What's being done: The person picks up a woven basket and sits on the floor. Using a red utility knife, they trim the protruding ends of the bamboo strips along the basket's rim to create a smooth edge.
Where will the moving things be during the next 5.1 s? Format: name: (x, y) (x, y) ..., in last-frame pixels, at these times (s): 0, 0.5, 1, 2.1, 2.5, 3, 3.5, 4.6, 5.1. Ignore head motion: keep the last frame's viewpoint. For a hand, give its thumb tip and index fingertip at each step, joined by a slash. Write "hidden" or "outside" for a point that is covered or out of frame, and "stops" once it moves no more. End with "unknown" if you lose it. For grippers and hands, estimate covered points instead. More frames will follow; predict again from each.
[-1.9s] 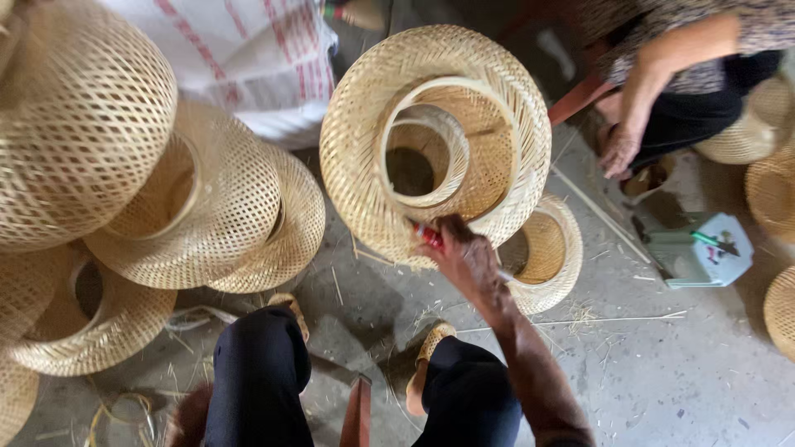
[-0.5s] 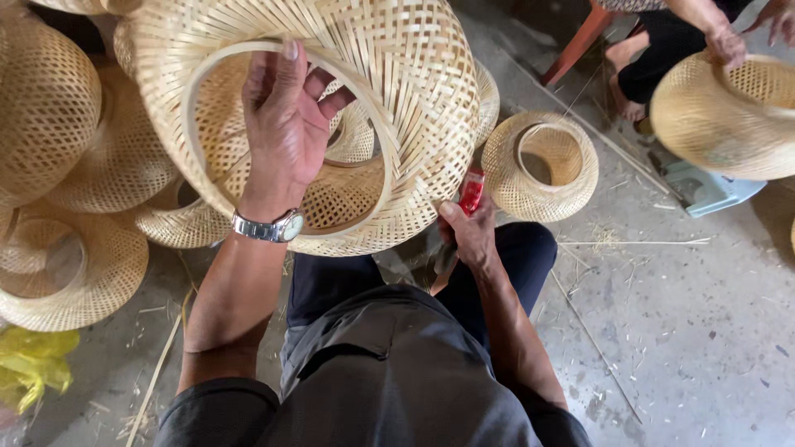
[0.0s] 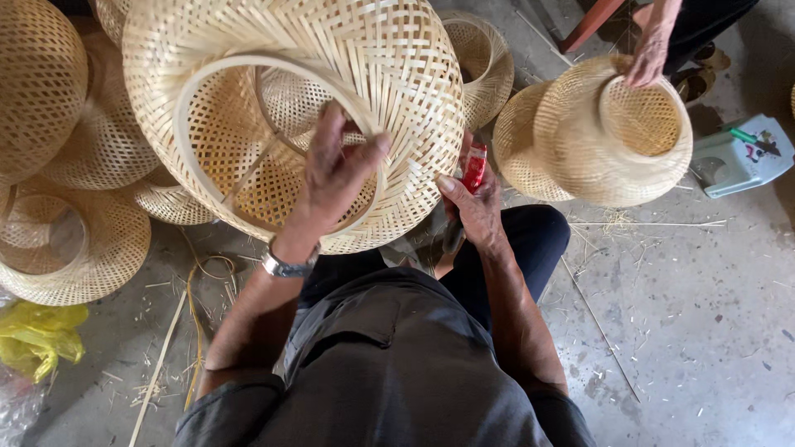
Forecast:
large woven bamboo basket: (294, 112) (300, 113) (283, 116) (289, 116) (284, 117) (278, 112) (295, 114) (283, 96) (276, 106)
red utility knife: (473, 174) (491, 189) (454, 198) (449, 192) (447, 192) (453, 202) (467, 192) (479, 209) (466, 183)
left hand: (392, 136)/(378, 97) (403, 174)/(346, 104) (406, 179)/(351, 117) (416, 183)/(363, 124) (412, 180)/(361, 123) (396, 167)/(333, 111) (388, 152)/(339, 98) (340, 90)/(342, 66) (355, 111)/(348, 95)
right hand: (441, 178)/(455, 140) (506, 176)/(491, 151) (447, 207)/(466, 181) (446, 204)/(464, 175) (446, 209)/(458, 179) (443, 212)/(457, 183) (428, 192)/(460, 144) (461, 199)/(480, 158) (438, 184)/(474, 133)

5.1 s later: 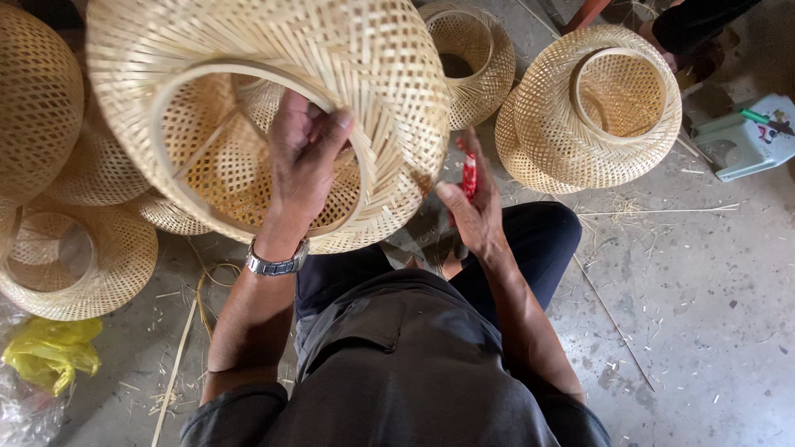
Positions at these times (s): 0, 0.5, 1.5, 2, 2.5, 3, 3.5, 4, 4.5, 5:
large woven bamboo basket: (268, 109) (281, 111) (292, 111) (288, 112) (290, 114) (287, 114) (285, 113) (283, 114) (276, 112) (269, 114)
red utility knife: (468, 179) (456, 189) (439, 188) (439, 185) (436, 185) (433, 184) (466, 185) (423, 188) (419, 182) (416, 177)
left hand: (350, 111)/(342, 94) (394, 163)/(374, 128) (402, 169)/(396, 137) (402, 169)/(390, 132) (403, 170)/(392, 131) (398, 170)/(392, 139) (380, 157)/(379, 145) (384, 161)/(384, 146) (390, 159)/(387, 139) (392, 156)/(388, 134)
right hand: (439, 181)/(474, 126) (412, 198)/(454, 132) (434, 202)/(455, 174) (438, 202)/(458, 174) (435, 200)/(454, 174) (435, 202)/(452, 181) (452, 194)/(465, 171) (423, 210)/(437, 166) (423, 207)/(432, 161) (433, 199)/(430, 154)

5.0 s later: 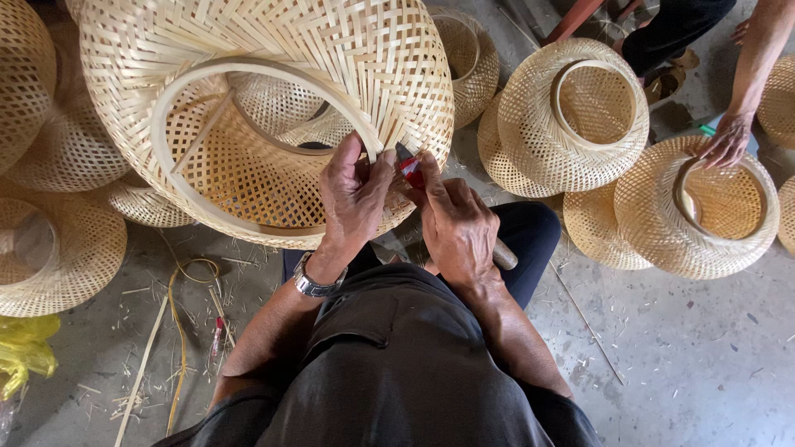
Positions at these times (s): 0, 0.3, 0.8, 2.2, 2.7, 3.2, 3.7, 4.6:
large woven bamboo basket: (267, 106) (277, 105) (276, 106) (288, 105) (287, 106) (285, 107) (262, 100) (267, 103)
red utility knife: (414, 175) (418, 175) (421, 174) (469, 182) (462, 175) (463, 187) (457, 160) (442, 174)
left hand: (390, 153)/(387, 131) (391, 153)/(385, 131) (389, 155)/(385, 132) (375, 155)/(376, 140) (385, 160)/(381, 156) (324, 90)/(327, 77) (365, 111)/(369, 93) (370, 125)/(360, 123)
right hand: (429, 197)/(429, 152) (431, 198)/(434, 153) (427, 201)/(435, 153) (458, 180)/(478, 146) (420, 192)/(445, 123) (427, 200)/(444, 147) (406, 169)/(441, 107) (393, 185)/(442, 122)

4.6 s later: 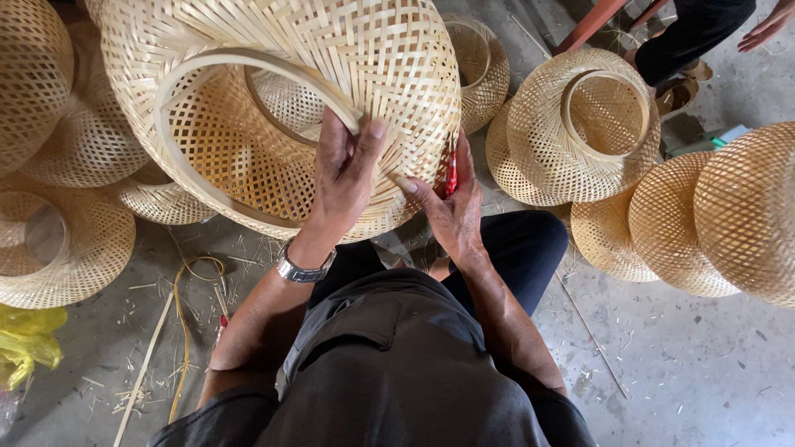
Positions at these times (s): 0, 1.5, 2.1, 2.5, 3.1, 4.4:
large woven bamboo basket: (281, 99) (284, 102) (292, 99) (266, 93) (284, 96) (290, 109)
red utility knife: (451, 175) (475, 155) (474, 164) (479, 185) (450, 181) (479, 176)
left hand: (382, 124)/(371, 122) (389, 151)/(369, 117) (369, 134)/(366, 108) (373, 122)/(363, 104) (380, 133)/(368, 103) (386, 146)/(349, 89)
right hand: (402, 185)/(452, 124) (439, 157)/(468, 109) (437, 157)/(466, 108) (434, 166)/(459, 133) (425, 180)/(421, 136) (439, 169)/(459, 132)

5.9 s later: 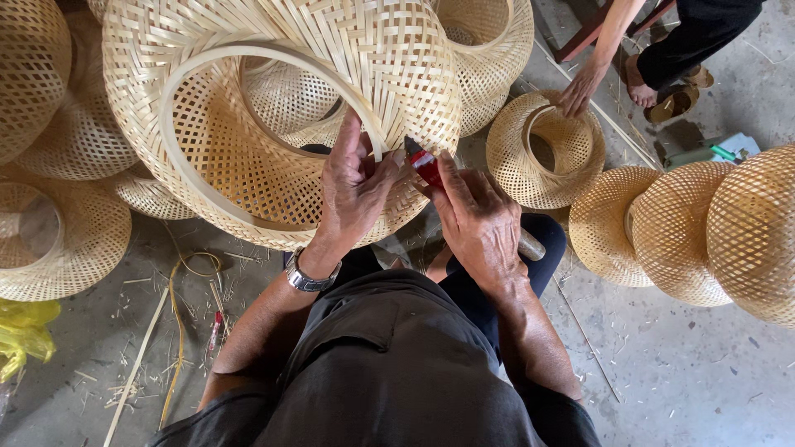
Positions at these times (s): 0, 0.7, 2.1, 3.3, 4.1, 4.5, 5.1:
large woven bamboo basket: (282, 106) (274, 104) (313, 105) (272, 97) (275, 96) (269, 94) (268, 94)
red utility knife: (427, 169) (425, 169) (483, 164) (453, 168) (455, 167) (451, 169) (467, 166)
left hand: (399, 151)/(368, 90) (392, 152)/(362, 98) (316, 119)/(329, 92) (363, 116)/(364, 71) (371, 120)/(368, 72) (400, 151)/(359, 75) (391, 154)/(348, 79)
right hand: (432, 194)/(443, 153) (428, 191)/(437, 149) (438, 185)/(475, 114) (410, 174)/(440, 119) (417, 173)/(439, 122) (411, 178)/(433, 129) (456, 171)/(471, 126)

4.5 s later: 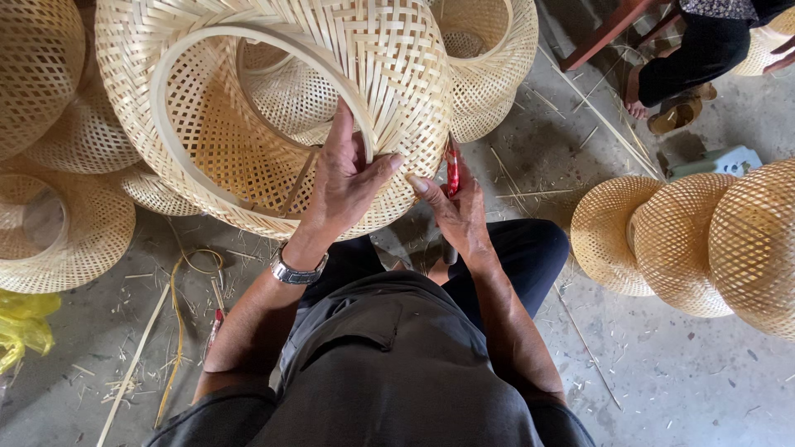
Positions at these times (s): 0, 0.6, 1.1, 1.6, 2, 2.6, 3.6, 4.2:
large woven bamboo basket: (273, 94) (273, 94) (263, 98) (267, 102) (268, 100) (265, 98) (271, 99) (253, 101)
red utility knife: (452, 173) (468, 171) (455, 180) (460, 192) (435, 162) (424, 157) (416, 156) (431, 153)
left hand: (402, 154)/(363, 77) (393, 157)/(352, 81) (368, 163)/(332, 99) (374, 162)/(334, 96) (376, 160)/(343, 96) (375, 158)/(340, 92) (371, 143)/(346, 111) (358, 147)/(333, 89)
right hand: (412, 181)/(436, 133) (457, 175)/(473, 130) (445, 188)/(457, 151) (419, 201)/(426, 154) (403, 187)/(397, 143) (395, 188)/(391, 141) (391, 183)/(394, 140) (386, 170)/(393, 131)

